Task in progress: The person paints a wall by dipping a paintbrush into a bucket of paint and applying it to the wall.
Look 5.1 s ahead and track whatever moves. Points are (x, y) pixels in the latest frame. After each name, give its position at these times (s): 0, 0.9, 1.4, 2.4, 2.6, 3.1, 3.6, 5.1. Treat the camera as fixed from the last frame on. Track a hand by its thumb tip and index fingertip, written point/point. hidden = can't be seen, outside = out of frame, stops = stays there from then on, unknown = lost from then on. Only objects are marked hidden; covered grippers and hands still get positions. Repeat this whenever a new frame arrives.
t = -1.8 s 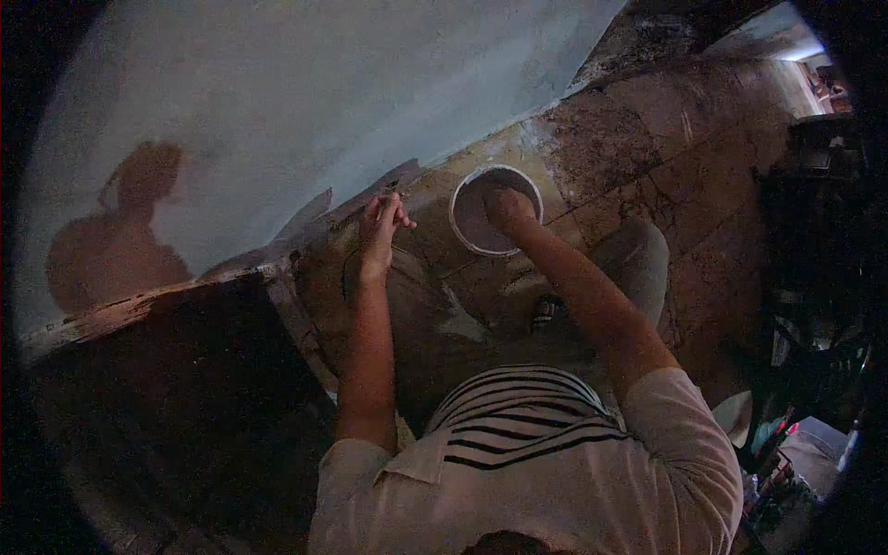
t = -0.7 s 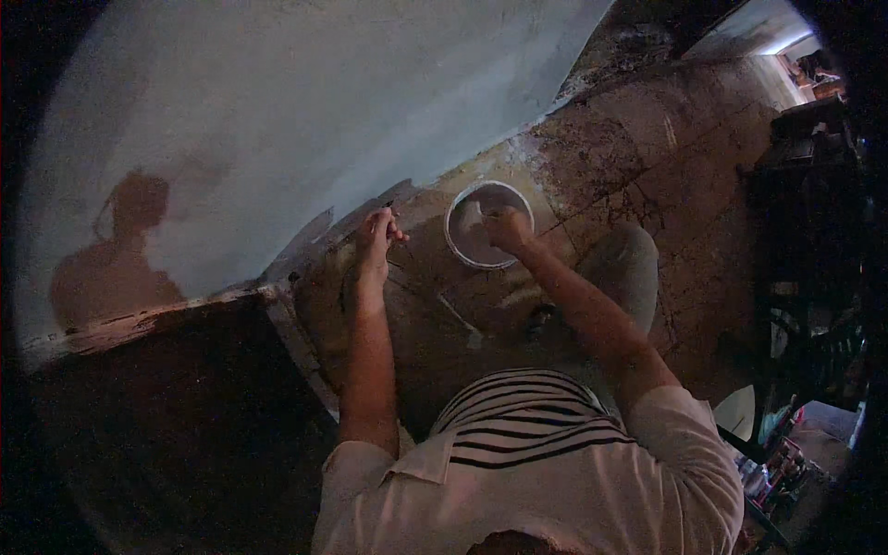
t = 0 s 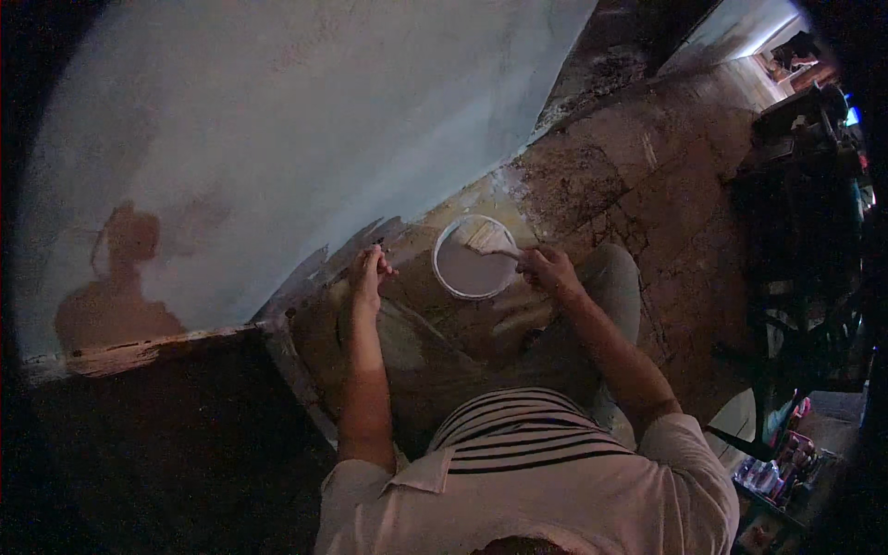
wide pale paintbrush: (495, 244) outside (500, 122) outside outside (516, 123) hidden (473, 79)
right hand: (528, 253)/(520, 256) (629, 7)/(616, 22) (519, 154)/(511, 159) outside outside/(582, 1) (542, 133)/(529, 145) unknown

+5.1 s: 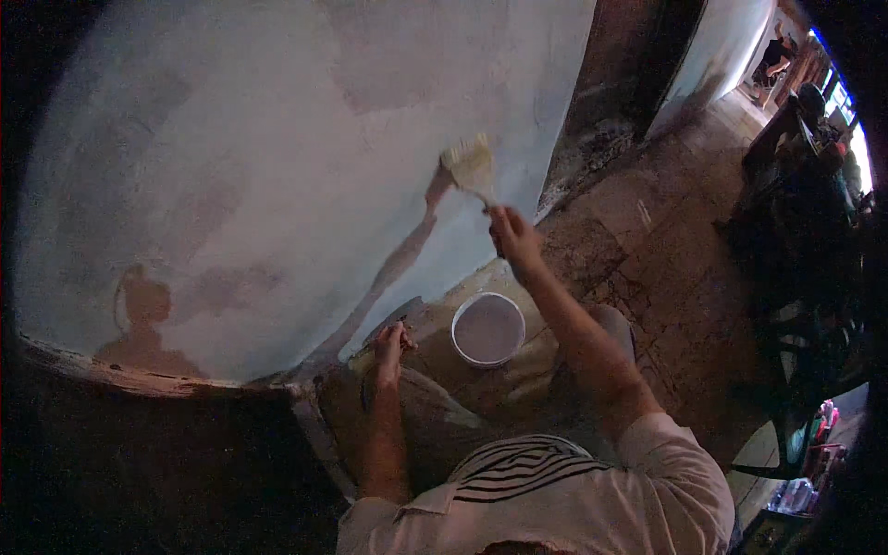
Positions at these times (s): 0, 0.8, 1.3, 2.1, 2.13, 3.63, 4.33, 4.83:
wide pale paintbrush: (475, 175) (516, 136) (520, 254) (500, 256) (511, 252) (529, 238) (502, 259) (482, 277)
left hand: (399, 323)/(403, 335) (401, 323)/(405, 337) (412, 322)/(413, 333) (448, 341)/(444, 345) (448, 341)/(443, 345) (436, 351)/(438, 355) stops
right hand: (497, 211)/(488, 216) (546, 174)/(533, 183) (528, 262)/(527, 270) (510, 263)/(514, 274) (512, 261)/(516, 271) (527, 260)/(532, 254) (522, 273)/(522, 266) (500, 290)/(503, 287)

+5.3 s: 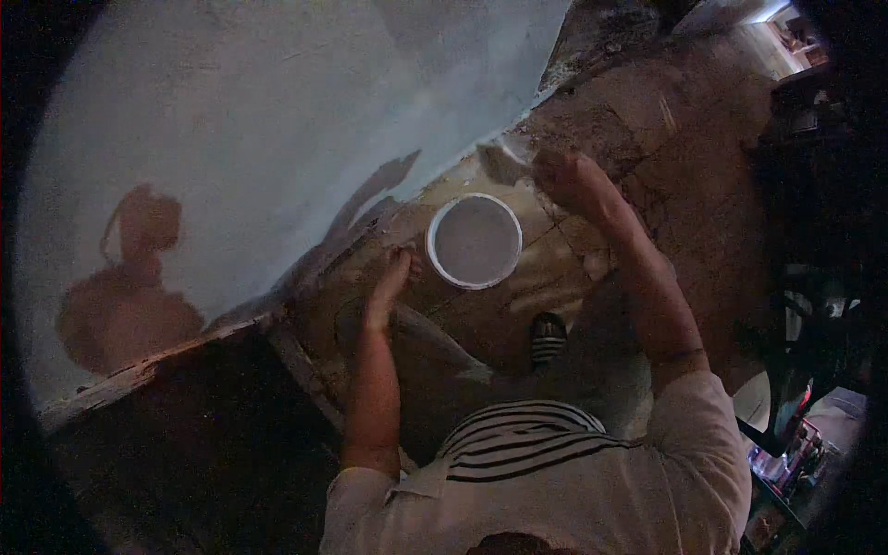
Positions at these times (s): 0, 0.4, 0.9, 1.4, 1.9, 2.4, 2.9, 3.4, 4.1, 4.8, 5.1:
wide pale paintbrush: (511, 160) (468, 230) (464, 228) (459, 234) (477, 232) (487, 240) (488, 224) (466, 154) (471, 152) (454, 146) (430, 43)
left hand: (409, 245)/(415, 254) (414, 242)/(414, 247) (406, 242)/(407, 253) (414, 237)/(417, 247) (404, 236)/(409, 243) (404, 235)/(408, 245) (401, 237)/(405, 243) (398, 244)/(402, 250) (405, 246)/(410, 249) (396, 251)/(403, 256) (388, 240)/(395, 244)
right hand: (539, 178)/(541, 170) (481, 239)/(483, 234) (472, 240)/(475, 235) (472, 231)/(481, 223) (491, 246)/(491, 246) (506, 253)/(511, 248) (512, 238)/(510, 239) (480, 161)/(483, 172) (479, 155)/(486, 168) (466, 151)/(468, 163) (473, 59)/(478, 80)

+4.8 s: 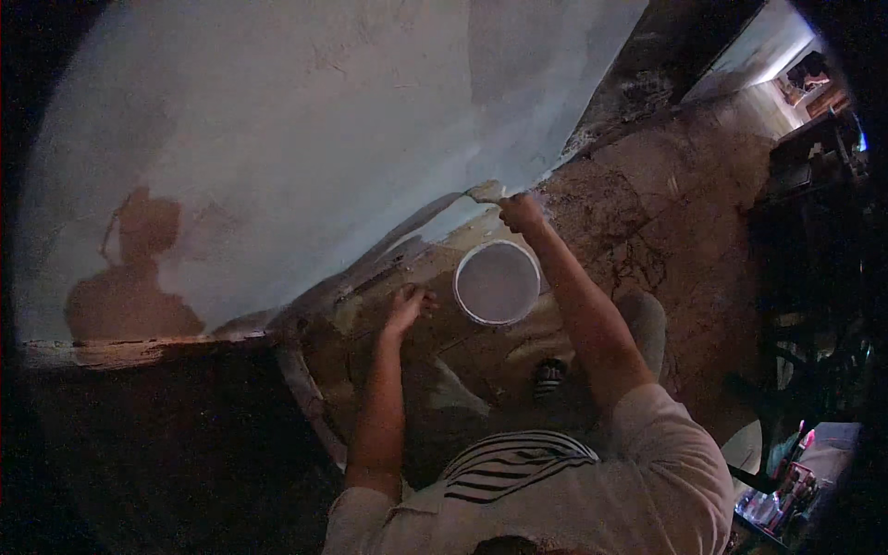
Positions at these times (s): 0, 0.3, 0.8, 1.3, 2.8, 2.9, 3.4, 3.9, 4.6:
wide pale paintbrush: (490, 194) (509, 100) (504, 176) (509, 170) (498, 108) (513, 44) (479, 138) (484, 154) (501, 143)
left hand: (426, 283)/(429, 289) (419, 272)/(423, 277) (398, 279)/(406, 283) (400, 286)/(407, 289) (409, 270)/(417, 276) (410, 267)/(416, 273) (400, 280)/(406, 282) (401, 275)/(408, 278) (406, 272)/(413, 276)
right hand: (500, 200)/(500, 212) (543, 121)/(540, 137) (531, 187)/(528, 196) (509, 181)/(516, 193) (530, 123)/(528, 142) (556, 76)/(549, 97) (498, 172)/(487, 182) (503, 169)/(502, 186) (523, 175)/(513, 182)

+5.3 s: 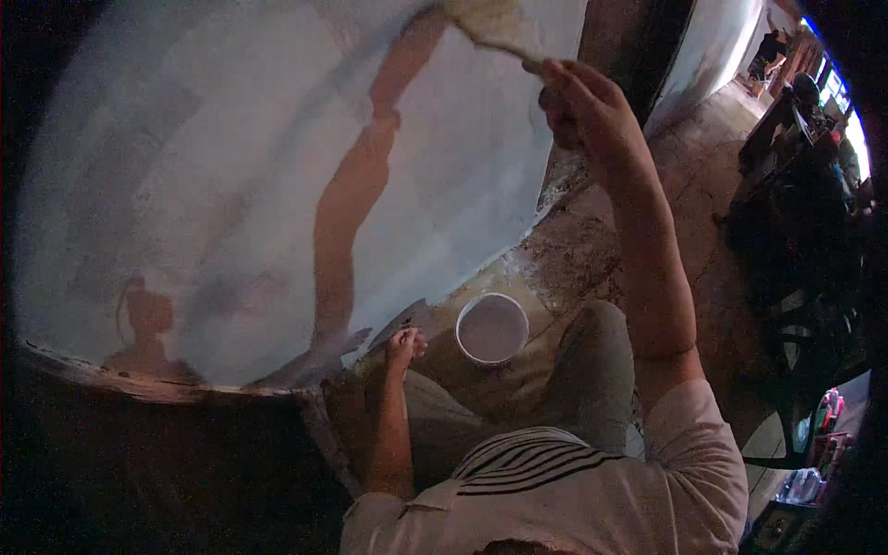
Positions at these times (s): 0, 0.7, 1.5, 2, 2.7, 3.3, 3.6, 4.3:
wide pale paintbrush: (499, 31) (496, 316) (477, 337) (475, 328) (499, 333) (491, 312) (441, 236) (414, 124)
right hand: (548, 76)/(531, 94) (519, 316)/(524, 313) (481, 338)/(488, 336) (484, 330)/(488, 321) (509, 345)/(513, 342) (506, 326)/(511, 326) (466, 255)/(467, 259) (443, 176)/(442, 177)

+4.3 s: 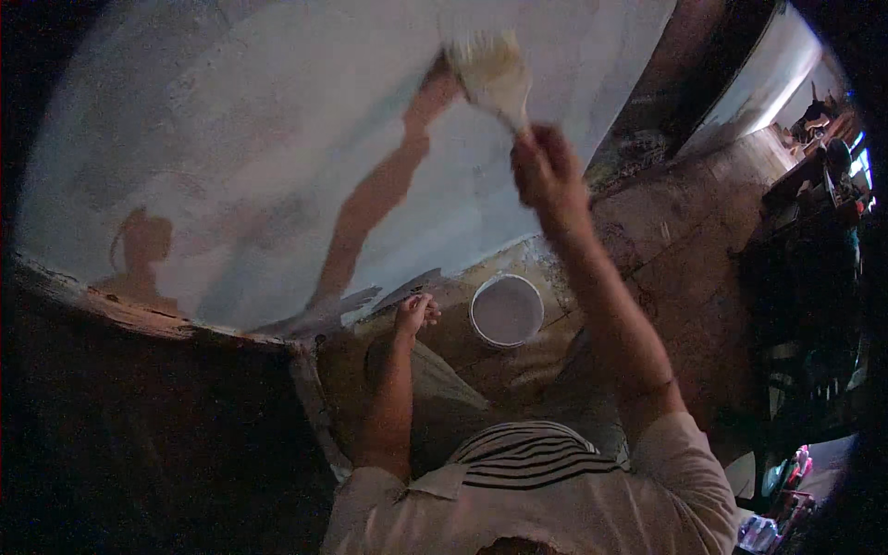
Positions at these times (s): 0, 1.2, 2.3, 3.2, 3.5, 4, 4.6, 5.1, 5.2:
wide pale paintbrush: (499, 86) outside hidden (445, 214) (449, 28) (473, 216) (476, 202) (472, 234) (455, 224)
left hand: (426, 296)/(430, 301) (424, 296)/(428, 300) (422, 295)/(429, 301) (416, 300)/(424, 305) (418, 297)/(425, 301) (412, 300)/(421, 302) (417, 300)/(424, 304) (425, 296)/(432, 300) (410, 305)/(417, 308)
right hand: (520, 143)/(514, 145) outside/(512, 6) outside (459, 228)/(451, 244) (506, 60)/(471, 96) (488, 242)/(480, 254) (492, 228)/(486, 241) (477, 253)/(476, 256) (467, 252)/(464, 258)

